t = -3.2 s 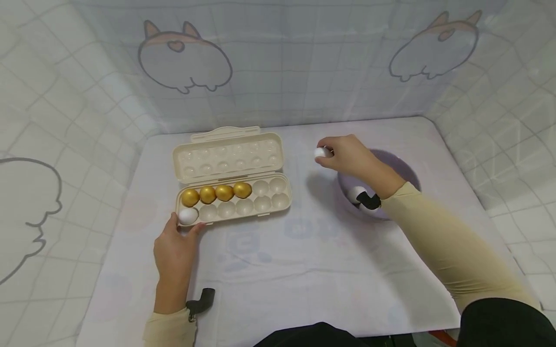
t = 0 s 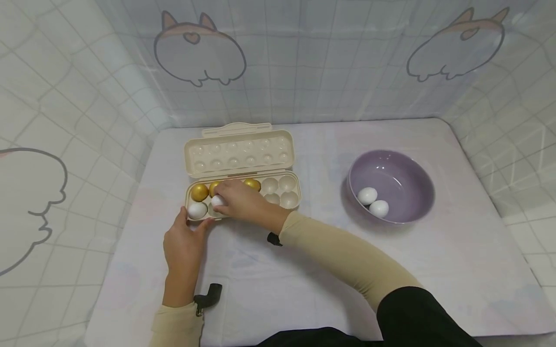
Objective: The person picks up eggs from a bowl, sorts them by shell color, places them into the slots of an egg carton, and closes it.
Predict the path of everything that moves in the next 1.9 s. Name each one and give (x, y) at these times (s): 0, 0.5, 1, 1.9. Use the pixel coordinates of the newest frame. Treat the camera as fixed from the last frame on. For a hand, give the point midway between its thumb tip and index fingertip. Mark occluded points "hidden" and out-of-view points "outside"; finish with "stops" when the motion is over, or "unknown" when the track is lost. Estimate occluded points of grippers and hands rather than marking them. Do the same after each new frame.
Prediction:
right hand: (205, 204) (197, 208) (202, 210) (228, 181)

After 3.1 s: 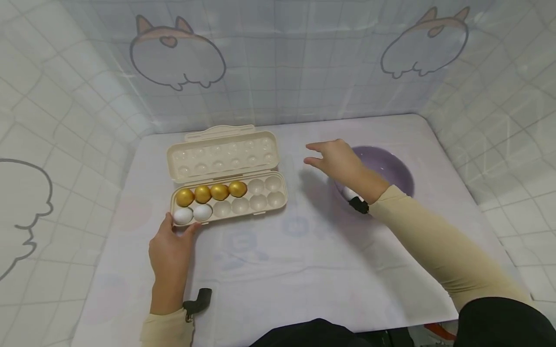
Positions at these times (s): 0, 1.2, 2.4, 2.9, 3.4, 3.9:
white egg: (350, 193) (352, 194) (344, 181) (343, 164) (331, 156) (306, 158)
right hand: (299, 154) (338, 187) (339, 183) (335, 166) (324, 159) (299, 162)

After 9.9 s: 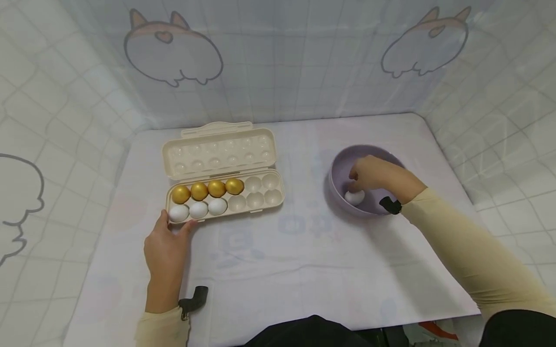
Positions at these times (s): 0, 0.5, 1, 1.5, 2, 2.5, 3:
white egg: (354, 196) (360, 200) (361, 201) (359, 191) (348, 169) (316, 163) (286, 166)
right hand: (343, 184) (350, 202) (352, 205) (349, 193) (338, 171) (305, 167) (275, 171)

